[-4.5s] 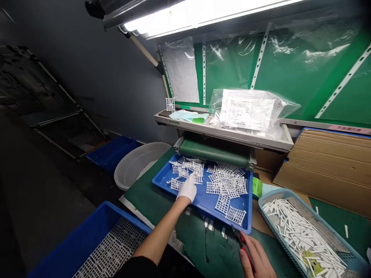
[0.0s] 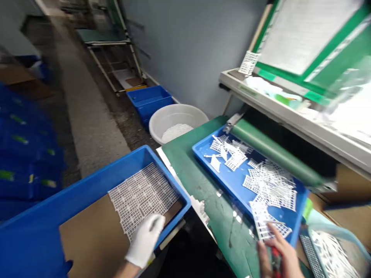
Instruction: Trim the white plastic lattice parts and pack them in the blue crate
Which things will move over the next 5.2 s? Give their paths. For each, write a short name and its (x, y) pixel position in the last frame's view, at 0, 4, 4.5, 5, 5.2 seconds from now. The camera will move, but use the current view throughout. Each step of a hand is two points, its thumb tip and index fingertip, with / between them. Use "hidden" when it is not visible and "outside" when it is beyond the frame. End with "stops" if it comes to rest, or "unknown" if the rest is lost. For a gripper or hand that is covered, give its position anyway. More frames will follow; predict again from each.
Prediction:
red-handled cutters: (275, 256) hidden hidden outside outside
white plastic lattice part: hidden hidden hidden (300, 225) outside
left hand: (168, 220)/(169, 221) (106, 205)/(107, 200) (221, 158)/(219, 156) (280, 210)/(279, 207) (319, 251)/(330, 252)

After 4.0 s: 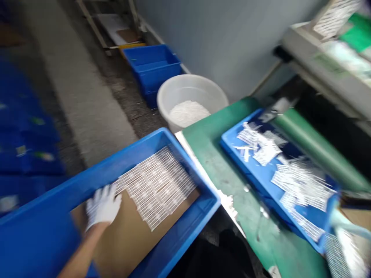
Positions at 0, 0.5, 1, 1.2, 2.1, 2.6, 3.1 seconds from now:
left hand: (124, 191)/(124, 185) (264, 152)/(258, 148) outside outside outside outside outside

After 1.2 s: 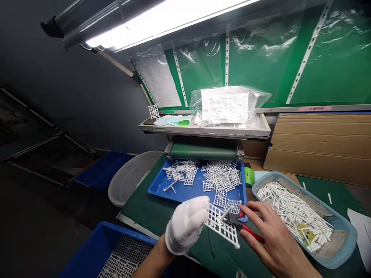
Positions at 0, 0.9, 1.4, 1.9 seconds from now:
red-handled cutters: (239, 222) (254, 203) (283, 212) (309, 211)
white plastic lattice part: (221, 224) (242, 203) (278, 203) (299, 203)
left hand: (203, 219)/(206, 214) (234, 191)/(241, 180) (277, 194)/(279, 188) (301, 187)/(296, 181)
right hand: (245, 230)/(241, 205) (258, 212)/(260, 190) (285, 215)/(285, 216) (310, 216)/(311, 208)

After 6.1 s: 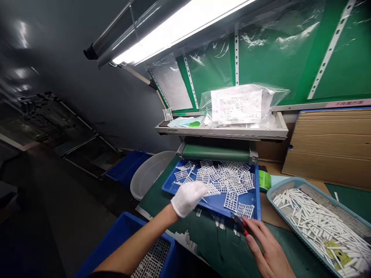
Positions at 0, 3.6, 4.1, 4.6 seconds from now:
red-handled cutters: (241, 225) (326, 255) (307, 255) (283, 256)
white plastic lattice part: hidden hidden (303, 224) (268, 237)
right hand: (247, 232)/(241, 215) (322, 240)/(338, 248) (310, 239)/(327, 259) (291, 275)/(294, 245)

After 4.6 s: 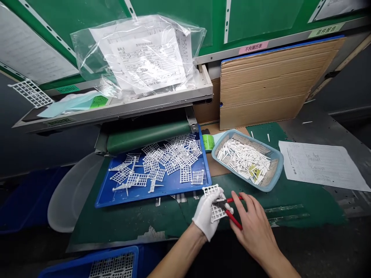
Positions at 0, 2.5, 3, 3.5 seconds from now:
red-handled cutters: (228, 208) hidden hidden (199, 195)
left hand: (218, 189)/(222, 191) outside (143, 208)/(140, 205) (156, 190)/(159, 200)

